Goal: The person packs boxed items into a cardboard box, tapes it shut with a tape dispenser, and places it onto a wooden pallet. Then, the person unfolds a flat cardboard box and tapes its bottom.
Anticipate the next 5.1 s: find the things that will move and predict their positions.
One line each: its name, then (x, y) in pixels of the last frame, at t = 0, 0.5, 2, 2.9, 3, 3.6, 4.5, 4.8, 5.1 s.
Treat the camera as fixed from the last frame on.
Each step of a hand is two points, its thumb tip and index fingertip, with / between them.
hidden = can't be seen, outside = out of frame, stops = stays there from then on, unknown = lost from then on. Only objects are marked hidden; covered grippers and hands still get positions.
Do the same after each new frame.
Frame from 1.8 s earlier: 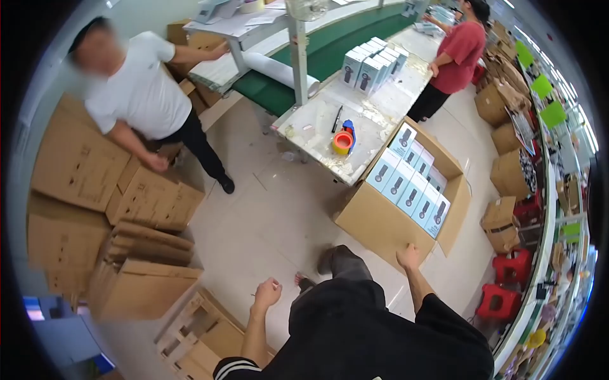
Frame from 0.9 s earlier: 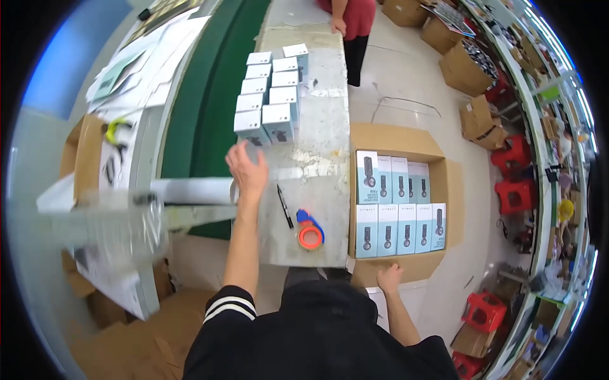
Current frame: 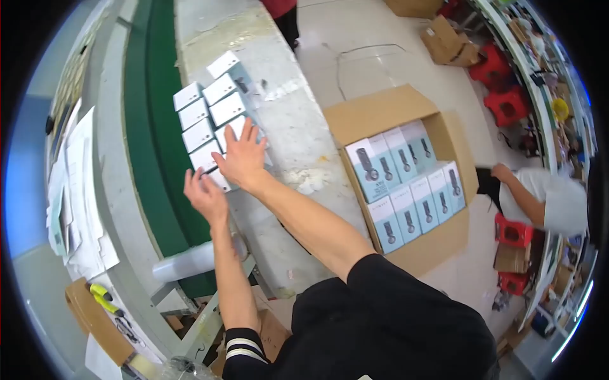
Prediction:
teal and white fan box: (244, 143) (237, 147) (355, 250) (338, 243) (338, 242) (339, 244) (428, 132) (424, 131) (445, 146)
teal and white fan box: (420, 145) (420, 145) (422, 140) (411, 138) (411, 137) (410, 135) (430, 138) stops
teal and white fan box: (226, 179) (226, 179) (226, 179) (226, 179) (226, 179) (226, 179) (223, 177) (213, 185) (235, 173)
left hand: (206, 178)/(199, 169) (264, 255)/(260, 250) (384, 246)/(389, 232) (350, 234)/(362, 224) (350, 232)/(363, 222) (353, 232)/(361, 222) (218, 165)/(180, 166) (217, 175)/(180, 173) (242, 164)/(199, 165)
right hand: (219, 153)/(234, 128) (217, 154)/(226, 129) (433, 157)/(444, 145) (414, 161)/(424, 148) (413, 158)/(424, 146) (412, 152)/(418, 141) (438, 145)/(441, 123) (429, 146)/(436, 122) (445, 157)/(453, 135)

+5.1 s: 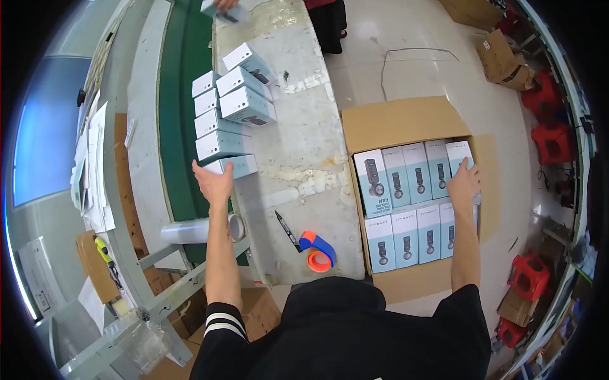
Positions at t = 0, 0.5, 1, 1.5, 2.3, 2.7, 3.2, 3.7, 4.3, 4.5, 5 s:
teal and white fan box: (462, 166) (448, 150) (449, 150) (449, 150) (451, 151) (449, 145) (445, 152) (435, 149) (451, 158) hidden hidden
teal and white fan box: (230, 168) (237, 203) (258, 199) (260, 200) (260, 201) (259, 199) (259, 199) (253, 207) (375, 177) (445, 143) (446, 148)
left hand: (230, 164)/(193, 162) (237, 206)/(201, 204) (258, 199)/(225, 191) (259, 199)/(230, 192) (258, 201)/(230, 194) (256, 199)/(230, 192) (257, 199)/(230, 192) (249, 206)/(222, 197) (292, 201)/(273, 170) (269, 203)/(256, 186) (213, 199)/(199, 191)
right hand: (455, 182)/(468, 158) (444, 161)/(453, 141) (441, 154)/(448, 138) (449, 164)/(461, 154) (445, 168)/(460, 161) (443, 143)/(451, 129) (440, 145)/(445, 129) (427, 154)/(430, 141) (389, 206)/(401, 168) (437, 167)/(463, 152) (445, 165)/(456, 149)

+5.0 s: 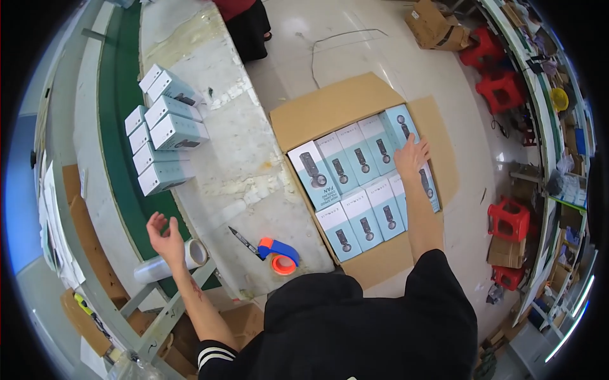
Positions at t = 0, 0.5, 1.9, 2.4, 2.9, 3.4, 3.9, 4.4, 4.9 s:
teal and white fan box: (164, 177) (167, 174) (390, 133) (382, 138) (392, 143) stops
teal and white fan box: (152, 157) (152, 157) (166, 149) (180, 197) (313, 205) (370, 145) (362, 144) (371, 159) (371, 159)
teal and white fan box: (179, 132) (179, 132) (179, 132) (179, 132) (179, 132) (187, 126) (182, 147) (308, 187) (350, 133)
left hand: (172, 218)/(158, 212) (167, 166)/(134, 169) (162, 144)/(140, 146) (178, 201)/(148, 202) (314, 231)/(316, 191) (191, 128)/(160, 132) (185, 150)/(156, 151) (293, 214)/(277, 170) (288, 237)/(284, 229)
right hand: (404, 148)/(414, 129) (384, 165)/(387, 149) (384, 149)/(394, 112) (375, 146)/(380, 115) (325, 233)/(317, 175) (362, 163)/(380, 129) (351, 157)/(369, 126) (309, 221)/(334, 158) (335, 151)/(372, 118)

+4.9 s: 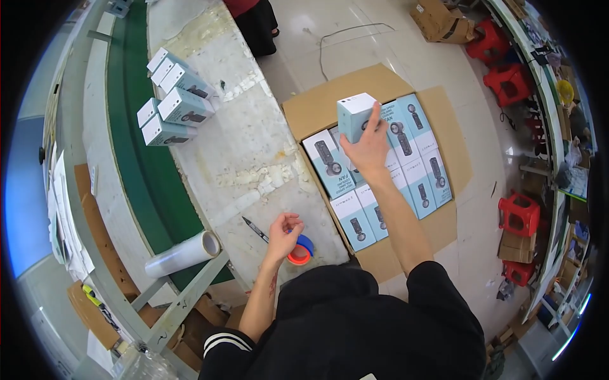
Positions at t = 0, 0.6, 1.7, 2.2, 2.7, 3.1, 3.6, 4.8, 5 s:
teal and white fan box: (360, 120) (349, 119) (356, 155) (356, 155) (356, 155) (356, 155) (356, 155) (356, 156) (352, 164)
left hand: (301, 225)/(298, 217) (336, 215)/(335, 192) (272, 256)/(257, 252) (280, 246)/(270, 246) (274, 255)/(274, 254) (280, 243)/(275, 244) (339, 284)/(340, 283) (366, 261)/(369, 252) (365, 262)/(366, 253)
right hand: (346, 138)/(381, 103) (339, 138)/(365, 101) (336, 199)/(342, 180) (311, 246)/(313, 235) (314, 274)/(318, 262) (342, 275)/(346, 271) (420, 270)/(417, 266) (442, 199)/(448, 179) (438, 198)/(446, 182)

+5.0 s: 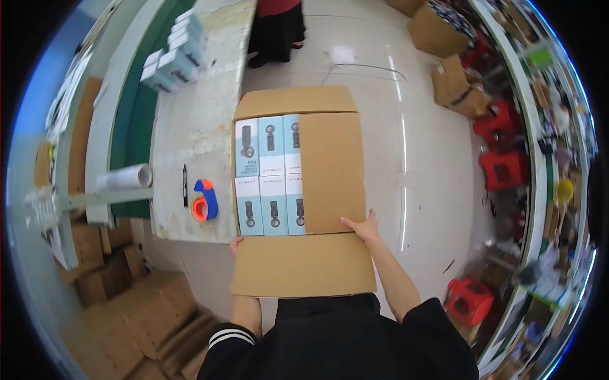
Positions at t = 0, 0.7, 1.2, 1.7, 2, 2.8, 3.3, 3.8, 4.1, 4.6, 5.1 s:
large brown cardboard carton: (299, 175) (327, 176) (330, 185) (344, 189) (344, 179) (334, 185) (332, 183) (332, 178) (335, 187) (343, 191) (355, 186)
teal and white fan box: (294, 143) (315, 145) (313, 160) (322, 170) (321, 164) (317, 168) (313, 169) (311, 163) (311, 169) (323, 174) (337, 167)
teal and white fan box: (272, 145) (294, 153) (293, 172) (308, 188) (307, 183) hidden hidden hidden hidden hidden hidden
left hand: (243, 238)/(250, 232) (300, 258)/(300, 255) (292, 261)/(298, 253) (335, 275)/(336, 270) (364, 273)/(345, 268) (367, 263)/(360, 258) (366, 264)/(355, 261) (337, 239)/(318, 246) (323, 241)/(319, 251) (333, 248)/(328, 254) (336, 244)/(328, 250)
right hand: (347, 217)/(367, 207) (384, 206)/(385, 200) (392, 202)/(392, 196) (404, 181)/(403, 171) (407, 173)/(406, 160) (437, 151)/(418, 166) (407, 158)/(398, 161) (383, 157)/(396, 149) (353, 132)/(356, 124) (327, 114)/(327, 118) (350, 113)/(347, 116)

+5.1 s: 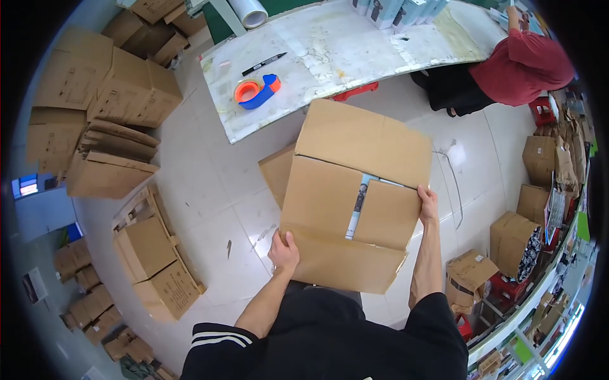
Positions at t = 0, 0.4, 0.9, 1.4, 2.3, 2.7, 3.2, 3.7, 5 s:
large brown cardboard carton: (349, 220) (344, 226) (342, 227) (348, 219) (351, 199) (355, 202) (345, 194) (331, 187) (352, 203)
blue and orange tape dispenser: (257, 91) (257, 91) (257, 91) (257, 91) (257, 91) (257, 91) (257, 91) (257, 91) (329, 190)
teal and white fan box: (362, 197) (359, 211) hidden hidden hidden hidden hidden hidden hidden
left hand: (289, 233)/(279, 229) (288, 235)/(278, 228) (287, 232)/(275, 221) (293, 192)/(289, 198) (301, 157)/(291, 163) (311, 164)/(301, 143) (327, 197)/(324, 168) (310, 204)/(324, 179) (328, 196)/(323, 191)
right hand: (419, 186)/(414, 184) (429, 199)/(423, 194) (397, 225)/(419, 223) (406, 220)/(404, 226) (405, 208)/(419, 203) (371, 140)/(380, 142) (341, 174)/(362, 154) (343, 174)/(356, 168) (336, 190)/(343, 190)

